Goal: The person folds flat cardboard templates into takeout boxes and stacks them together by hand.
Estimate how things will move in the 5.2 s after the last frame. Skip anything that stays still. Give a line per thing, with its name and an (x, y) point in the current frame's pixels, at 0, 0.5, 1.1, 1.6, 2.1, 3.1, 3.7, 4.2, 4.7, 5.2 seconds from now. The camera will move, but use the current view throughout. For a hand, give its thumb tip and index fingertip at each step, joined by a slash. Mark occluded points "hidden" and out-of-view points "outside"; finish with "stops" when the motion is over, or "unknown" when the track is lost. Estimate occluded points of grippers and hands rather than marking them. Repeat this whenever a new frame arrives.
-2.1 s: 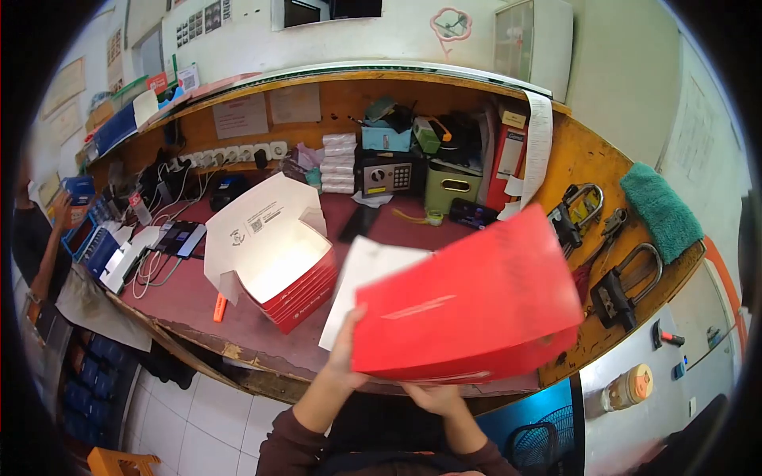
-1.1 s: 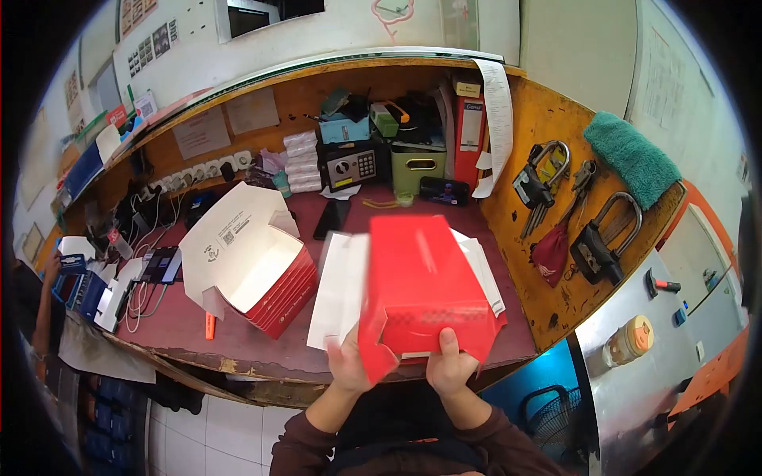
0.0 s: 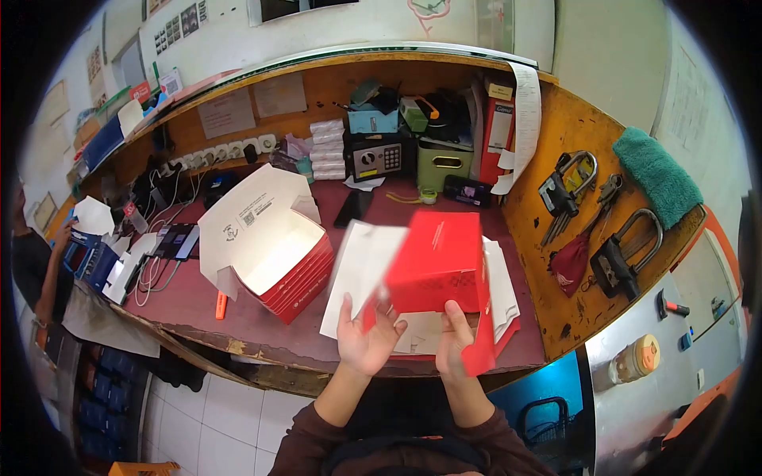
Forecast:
red cardboard takeout box with white interior: (438, 271) (404, 280) (407, 281) (248, 245) (243, 248) (242, 238) (259, 245) (268, 246) (256, 245) (256, 245)
red cardboard takeout box with white interior: (363, 268) (363, 268) (363, 268) (363, 268) (363, 268) (363, 268) (363, 268) (363, 268) (386, 293) (416, 247)
left hand: (360, 295)/(383, 286) (377, 311)/(383, 322) (369, 323)/(337, 280) (243, 304)/(239, 292) (254, 303)/(258, 297) (237, 300)/(239, 287) (265, 297)/(246, 279) (280, 290)/(263, 296) (391, 353)/(392, 316) (391, 293)/(392, 296)
right hand: (453, 302)/(476, 281) (416, 323)/(423, 295) (361, 324)/(359, 298) (250, 299)/(259, 288) (263, 287)/(273, 276) (240, 275)/(243, 270) (267, 214)/(280, 213) (288, 212)/(303, 211) (350, 251)/(346, 245) (413, 388)/(397, 376)

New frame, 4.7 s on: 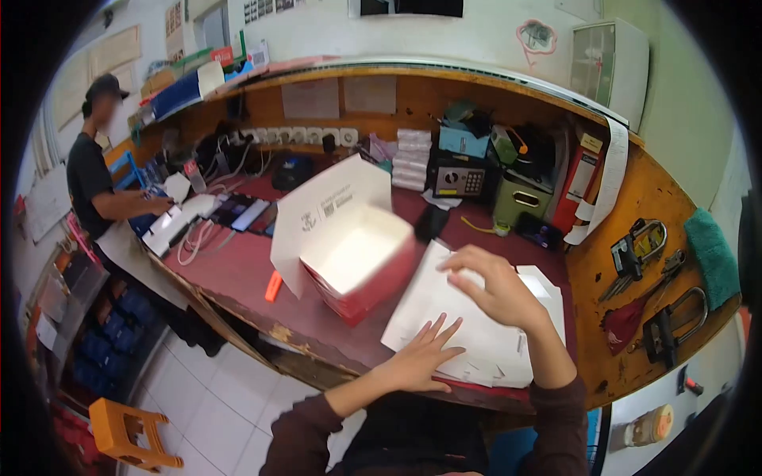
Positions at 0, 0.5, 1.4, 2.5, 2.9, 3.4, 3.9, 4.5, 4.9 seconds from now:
red cardboard takeout box with white interior: (474, 321) (519, 284) (512, 285) (506, 329) (494, 321) (487, 340) (543, 364) (499, 338) (519, 344)
left hand: (451, 377)/(463, 342) (471, 321)/(469, 323) (487, 357)/(486, 332) (493, 356)/(482, 329) (473, 361)/(465, 333) (481, 362)/(467, 337) (471, 342)/(493, 330) (449, 390)/(477, 382) (493, 402)/(502, 352)
right hand: (457, 274)/(451, 267) (471, 415)/(457, 401) (543, 366)/(547, 351) (517, 372)/(523, 344) (529, 367)/(538, 342) (511, 388)/(525, 362) (508, 382)/(517, 356) (564, 370)/(557, 346) (543, 368)/(547, 350)

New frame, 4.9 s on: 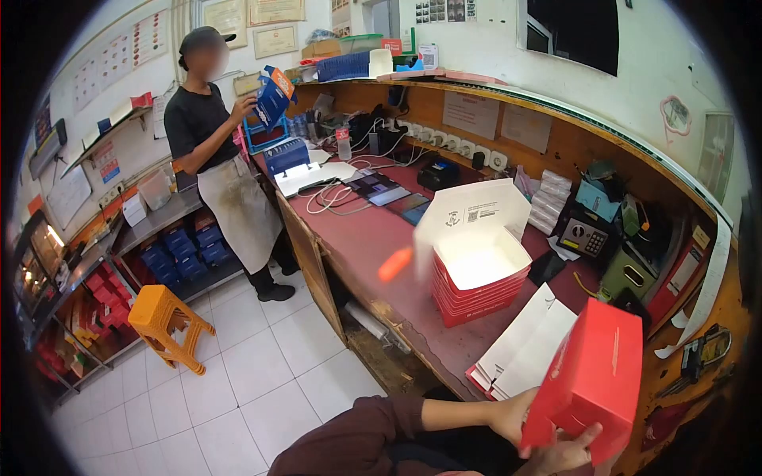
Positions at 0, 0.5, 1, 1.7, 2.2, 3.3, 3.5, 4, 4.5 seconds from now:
red cardboard takeout box with white interior: (589, 381) (581, 352) (582, 369) (577, 383) (536, 280) (476, 236) (477, 235) (485, 234) (479, 248)
left hand: (543, 428)/(570, 388) (552, 377)/(561, 346) (538, 369)/(553, 367) (551, 377)/(527, 393) (495, 323)/(492, 298) (450, 288)/(457, 285) (452, 287)/(456, 283) (438, 277)/(446, 269) (444, 275)/(445, 261)
right hand: (590, 424)/(599, 412) (601, 416)/(600, 408) (587, 408)/(602, 396) (568, 394)/(598, 379) (500, 356)/(512, 342) (470, 284)/(480, 283) (470, 281)/(478, 282) (457, 266)/(462, 265) (478, 231)/(488, 241)

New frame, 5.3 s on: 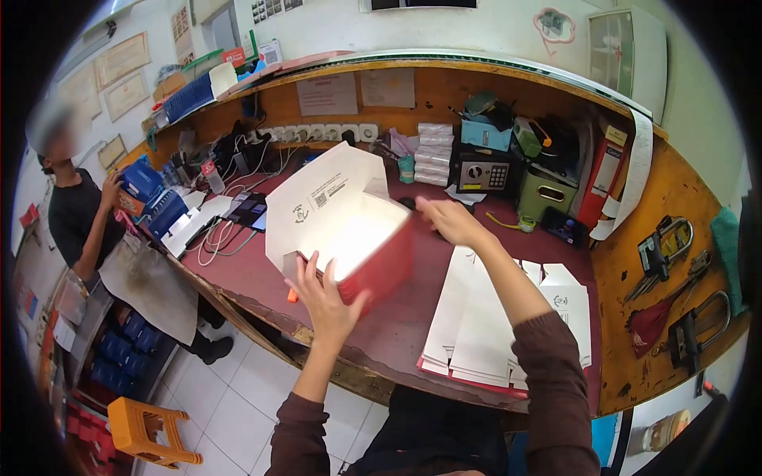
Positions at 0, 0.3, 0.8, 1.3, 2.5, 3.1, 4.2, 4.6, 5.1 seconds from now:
red cardboard takeout box with white interior: (494, 321) (502, 322) (536, 281) (480, 286) (525, 305) (529, 315) (496, 354) (525, 336) (511, 308)
left hand: (365, 291)/(340, 265) (478, 378)/(494, 341) (487, 302)/(491, 301) (503, 335)/(502, 312) (517, 340)/(512, 316) (516, 338)/(507, 345) (448, 330)/(454, 305) (469, 342)/(500, 342) (498, 341)/(495, 312)
right hand: (420, 200)/(424, 215) (484, 271)/(470, 262) (499, 398)/(482, 391) (572, 348)/(583, 339) (554, 369)/(566, 340) (530, 365)/(546, 341) (577, 371)/(565, 358) (561, 369)/(569, 339) (585, 352)/(575, 331)

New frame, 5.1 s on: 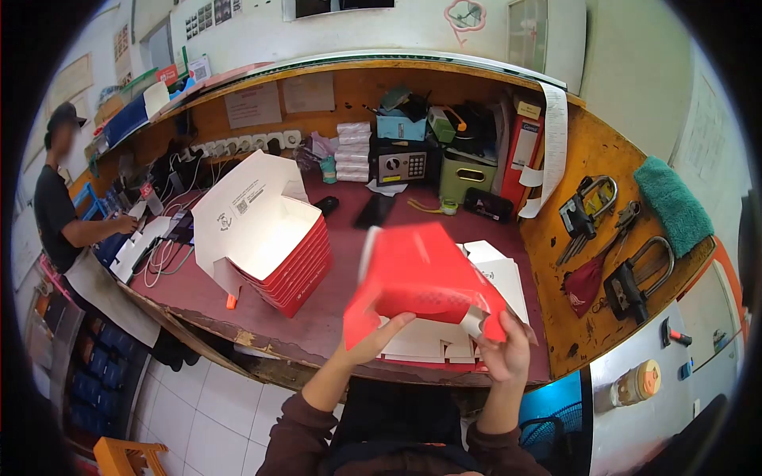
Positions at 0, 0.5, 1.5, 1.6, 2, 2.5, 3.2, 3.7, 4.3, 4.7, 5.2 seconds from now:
red cardboard takeout box with white interior: (426, 283) (433, 277) (394, 261) (326, 243) (249, 219) (252, 222) (252, 221) (268, 219) (273, 228) (272, 225) (270, 221)
red cardboard takeout box with white interior: (494, 280) (494, 280) (494, 280) (494, 280) (494, 280) (494, 280) (494, 280) (494, 280) (494, 280) (494, 280) (403, 299)
left hand: (407, 312)/(399, 286) (406, 311)/(418, 308) (362, 313)/(336, 280) (317, 296)/(315, 281) (246, 289)/(245, 277) (246, 283)/(249, 277) (242, 280)/(245, 274) (236, 275)/(239, 262) (283, 269)/(261, 263) (282, 271)/(264, 261) (415, 359)/(417, 336)
right hand: (502, 314)/(489, 295) (454, 314)/(464, 306) (355, 347)/(354, 310) (336, 334)/(343, 314) (246, 271)/(260, 261) (252, 264)/(262, 257) (253, 266)/(264, 263) (246, 256)/(249, 253) (294, 192)/(316, 198) (298, 180)/(308, 185) (384, 276)/(374, 276)

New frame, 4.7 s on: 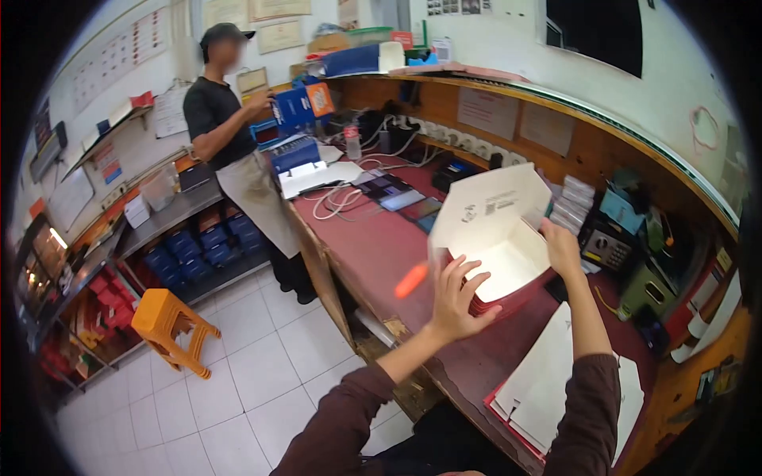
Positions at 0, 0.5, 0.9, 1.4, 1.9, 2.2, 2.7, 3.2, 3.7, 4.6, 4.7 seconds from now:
red cardboard takeout box with white interior: (548, 381) (570, 387) (640, 319) (619, 369) (638, 408) (639, 409) (628, 400) (586, 441) (621, 394) (628, 373) (625, 398)
left hand: (499, 307)/(491, 289) (532, 440)/(547, 421) (598, 381)/(607, 370) (603, 427)/(612, 412) (589, 360)/(628, 379) (601, 423)/(604, 398) (603, 418)/(606, 394) (576, 385)/(585, 384) (556, 440)/(590, 440) (585, 411)/(594, 396) (594, 421)/(604, 407)
right hand: (542, 223)/(543, 231) (612, 384)/(594, 372) (546, 437)/(537, 432) (620, 448)/(634, 451) (621, 451)/(640, 438) (596, 453)/(627, 436) (593, 446)/(616, 427) (560, 448)/(578, 429) (636, 453)/(631, 435) (631, 446)/(642, 430) (618, 436)/(627, 436)

